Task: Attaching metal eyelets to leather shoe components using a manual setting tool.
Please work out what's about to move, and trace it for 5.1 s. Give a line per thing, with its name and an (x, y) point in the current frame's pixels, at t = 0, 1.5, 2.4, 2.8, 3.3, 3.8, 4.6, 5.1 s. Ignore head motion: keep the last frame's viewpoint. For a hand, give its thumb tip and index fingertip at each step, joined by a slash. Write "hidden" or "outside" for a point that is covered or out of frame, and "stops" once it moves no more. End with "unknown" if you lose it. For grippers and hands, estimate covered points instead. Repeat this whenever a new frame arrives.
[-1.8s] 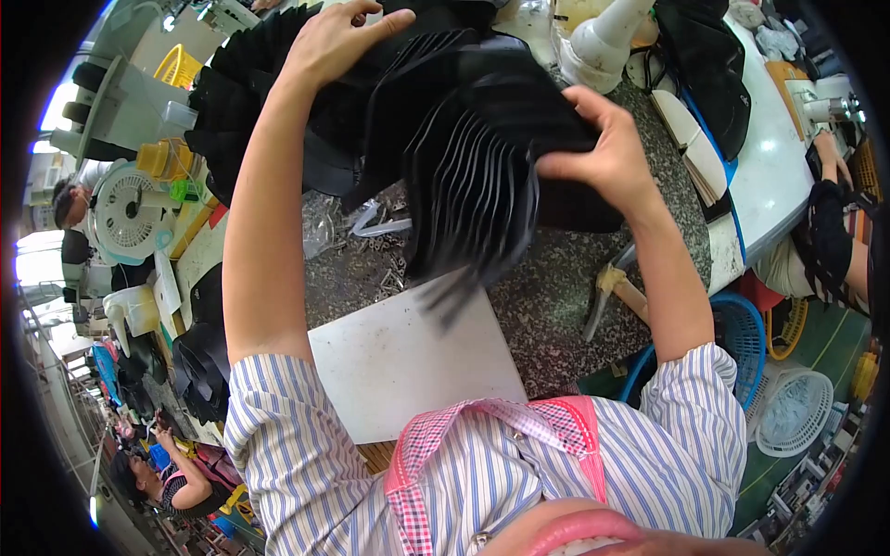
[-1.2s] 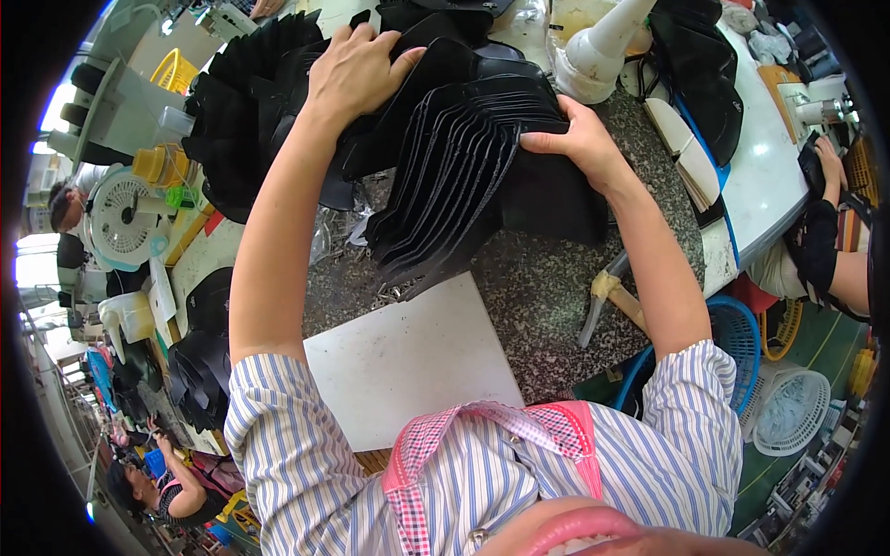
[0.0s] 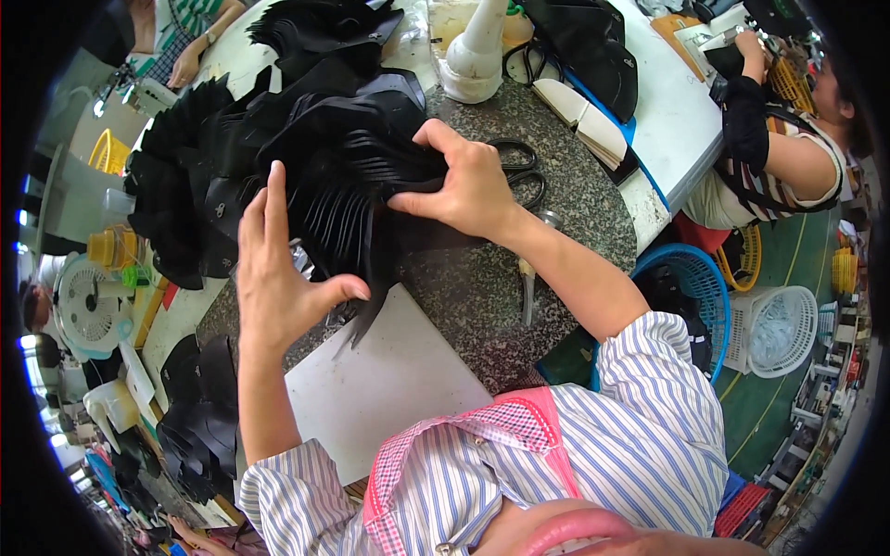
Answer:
stack of black leather pieces: (355, 195) (203, 289) (216, 352) stops
clear plastic bag: (303, 261) (303, 261) (346, 248) (338, 237) (342, 234) (321, 244) (302, 250) (334, 233)
metal setting punch: hidden hidden hidden hidden (324, 360) hidden hidden (302, 303)
left hand: (381, 294)/(277, 166) (270, 340)/(236, 321) (330, 323)/(317, 305) (265, 290)/(227, 253) (335, 340)/(317, 323) (338, 308)/(323, 284) (284, 274)/(276, 254) (298, 282)/(291, 265)
right hand: (399, 206)/(423, 152) (218, 266)/(186, 226) (369, 246)/(362, 231) (357, 231)/(354, 216) (357, 227)/(354, 213) (363, 259)/(354, 247) (313, 248)/(304, 237) (340, 229)/(331, 212)

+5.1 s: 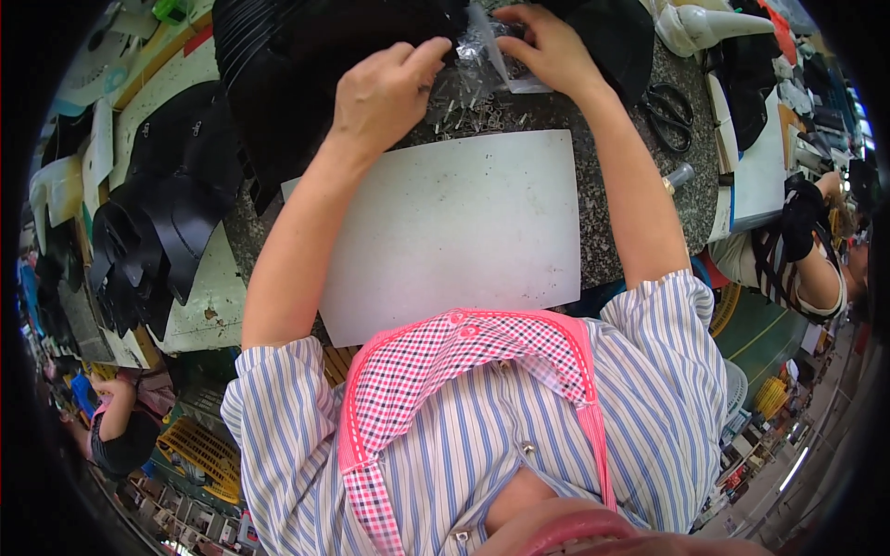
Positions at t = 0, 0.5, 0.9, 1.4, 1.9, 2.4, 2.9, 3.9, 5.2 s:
clear plastic bag: (487, 50) (503, 64) (509, 45) (701, 133) (676, 295) hidden hidden hidden hidden
metal setting punch: (421, 90) (399, 72) (407, 74) (416, 76) (424, 79) (417, 107) (399, 158) (421, 198) (295, 30)
small metal eyelet fitting: hidden hidden hidden hidden hidden hidden (467, 144) (479, 192) (373, 40)
left hand: (430, 66)/(448, 42) (436, 49)/(429, 19) (488, 44)/(470, 0) (471, 102)/(461, 85) (464, 80)/(452, 63) (458, 109)/(456, 83) (461, 152)/(453, 137) (472, 185)/(483, 177) (349, 54)/(355, 30)
right hand: (506, 49)/(507, 29) (533, 46)/(537, 40) (575, 39)/(577, 27) (735, 132)/(726, 121) (710, 272)/(706, 265) (495, 117)/(500, 97) (479, 149)/(480, 134) (480, 196)/(485, 185) (398, 46)/(399, 19)

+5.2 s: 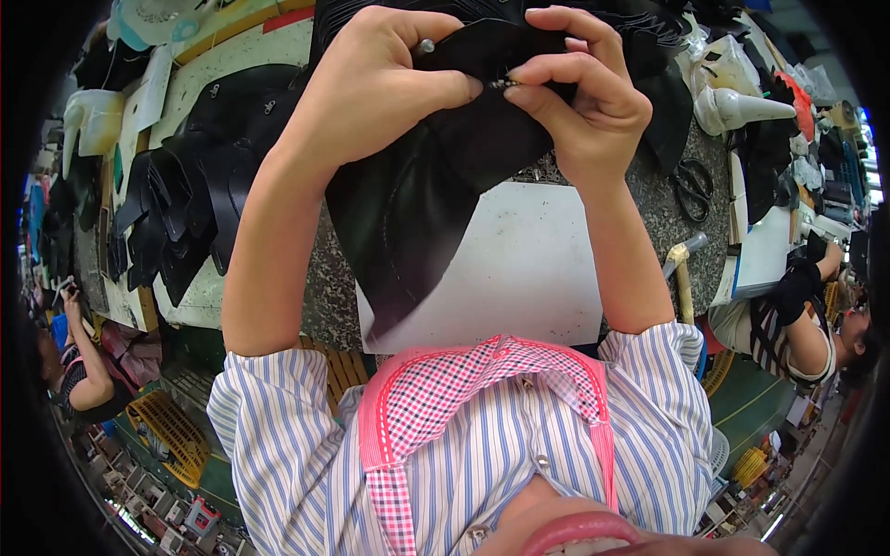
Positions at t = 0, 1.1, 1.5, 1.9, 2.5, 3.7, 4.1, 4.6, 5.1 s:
metal setting punch: (424, 47) hidden hidden (179, 93) hidden (489, 215) (465, 199) (487, 201) hidden
black leather shoe piece: (424, 181) (456, 231) (455, 237) (276, 126) (220, 173) stops
small metal eyelet fitting: (501, 83) (515, 172) (517, 188) (232, 50) (198, 136) stops
small metal eyelet fitting: hidden hidden hidden hidden hidden (532, 219) (542, 200) (533, 211) (536, 142)
left hand: (470, 87)/(474, 66) (493, 182)/(492, 175) (490, 201)/(488, 190) (249, 85)/(242, 81) (182, 133)/(151, 113) (526, 205)/(523, 218) (521, 212)/(525, 184) (524, 210)/(525, 198) (450, 57)/(443, 23)
right hand: (507, 91)/(518, 70) (527, 176)/(539, 169) (520, 211)/(539, 203) (573, 141)/(582, 111) (555, 156)/(551, 143) (529, 222)/(536, 208) (539, 205)/(539, 191) (547, 214)/(544, 205) (545, 146)/(548, 132)

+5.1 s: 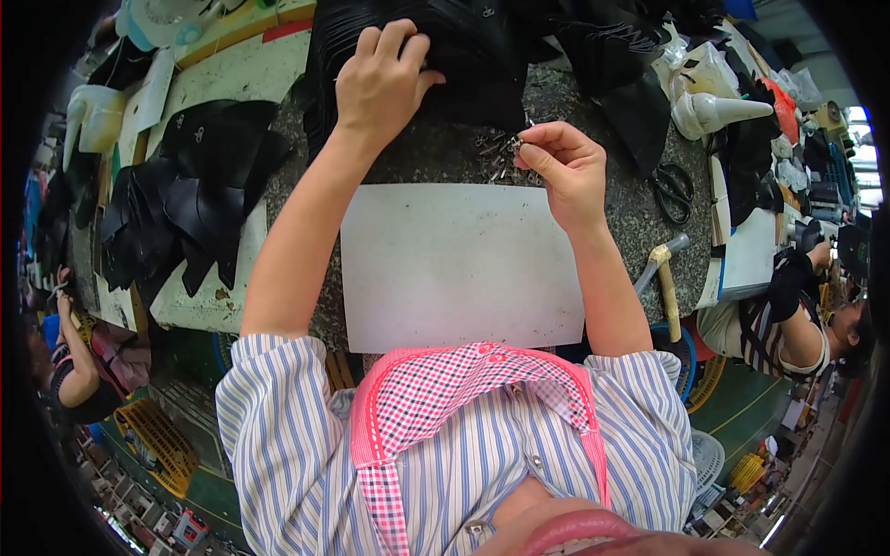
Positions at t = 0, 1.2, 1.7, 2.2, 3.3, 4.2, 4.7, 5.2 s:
metal setting punch: hidden (468, 163) (451, 181) (439, 191) (437, 197) (437, 246) (176, 135) (437, 183)
black leather shoe piece: hidden (423, 249) (429, 251) (421, 272) (442, 278) (434, 286) (255, 181) (237, 161)
small metal eyelet fitting: (515, 145) (499, 162) (488, 180) (480, 205) (495, 218) (479, 232) (224, 111) (240, 109)
left hand: (437, 66)/(431, 35) (492, 192)/(475, 164) (483, 193)/(472, 175) (476, 223)/(463, 204) (492, 234)/(481, 217) (454, 232)/(462, 228) (240, 125)/(226, 115) (459, 176)/(460, 149)
right hand: (523, 148)/(526, 135) (503, 177)/(505, 147) (492, 187)/(495, 168) (491, 213)/(493, 192) (495, 224)/(501, 208) (497, 241)/(510, 235) (487, 140)/(494, 119) (513, 149)/(515, 140)

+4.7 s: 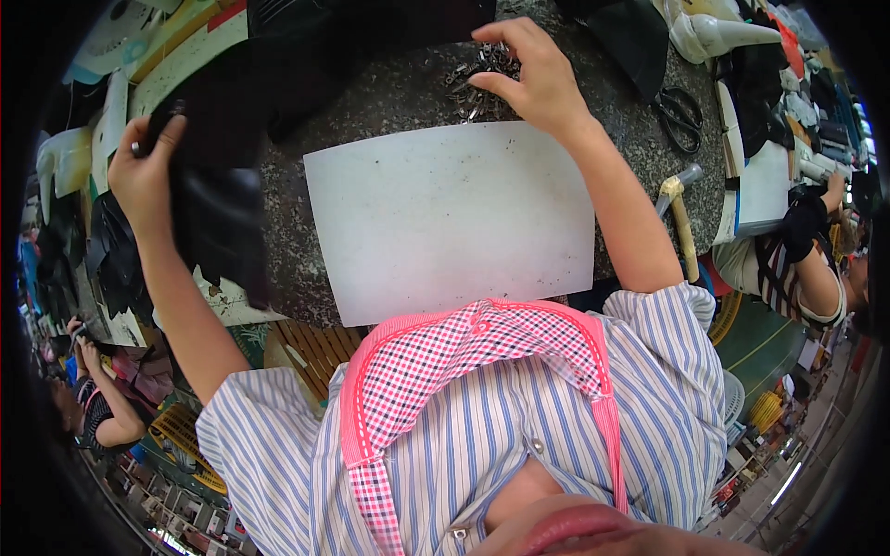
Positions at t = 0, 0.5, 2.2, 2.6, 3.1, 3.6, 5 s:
metal setting punch: (136, 146) (415, 131) (442, 138) (422, 106) (392, 60) (425, 87) (187, 88)
black leather shoe piece: (222, 167) (199, 152) (199, 152) (199, 152) (199, 152) (199, 152) hidden
black leather shoe piece: hidden hidden hidden hidden (398, 184) (398, 185) (261, 126)
small metal eyelet fitting: (179, 107) (196, 99) (196, 99) (196, 99) (196, 99) (196, 99) hidden
small metal eyelet fitting: hidden hidden (481, 150) (482, 106) (467, 85) (475, 114) (240, 52)
left hand: (198, 115)/(183, 110) (439, 119)/(435, 91) (483, 149)/(485, 147) outside (435, 102)/(436, 80) (444, 133)/(432, 113) (237, 82)/(224, 74)
right hand: (467, 77)/(471, 53) (501, 85)/(502, 74) (482, 164)/(491, 149) (493, 113)/(494, 100) (479, 89)/(489, 71) (482, 118)/(496, 101) (459, 86)/(465, 65)

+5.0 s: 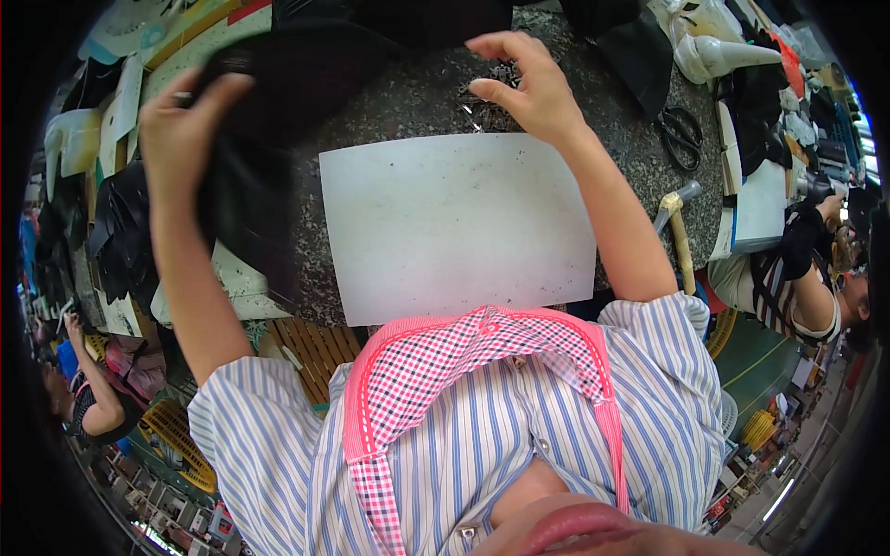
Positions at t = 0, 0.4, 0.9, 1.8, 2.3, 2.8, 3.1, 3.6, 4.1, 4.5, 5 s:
metal setting punch: (182, 97) (269, 116) (423, 139) (452, 158) (441, 131) (370, 6) (398, 49) (403, 67) (430, 83) (435, 94) (437, 139)
black leather shoe piece: (257, 139) (187, 154) stops
black leather shoe piece: hidden hidden hidden hidden hidden (419, 31) (401, 175) (404, 198) (400, 200) (403, 215) (400, 212)
small metal eyelet fitting: hidden hidden (485, 135) (496, 171) (480, 155) (486, 85) (468, 84) (474, 97) (468, 110) (478, 111) (468, 134)
left hand: (234, 92)/(220, 84) (330, 99)/(304, 65) (480, 141)/(475, 128) (488, 156)/(495, 158) (475, 144)/(478, 140) (400, 26)/outside (435, 106)/(431, 69) (441, 125)/(431, 98) (447, 124)/(433, 95) (461, 136)/(437, 102) (455, 154)/(441, 140)
right hand: (459, 99)/(466, 78) (495, 108)/(501, 99) (489, 142)/(491, 125) (495, 171)/(504, 160) (488, 156)/(493, 148) (487, 94)/(490, 75) (475, 85)/(484, 66) (480, 95)/(492, 83) (473, 112)/(486, 99) (479, 116)/(495, 101) (478, 142)/(480, 122)

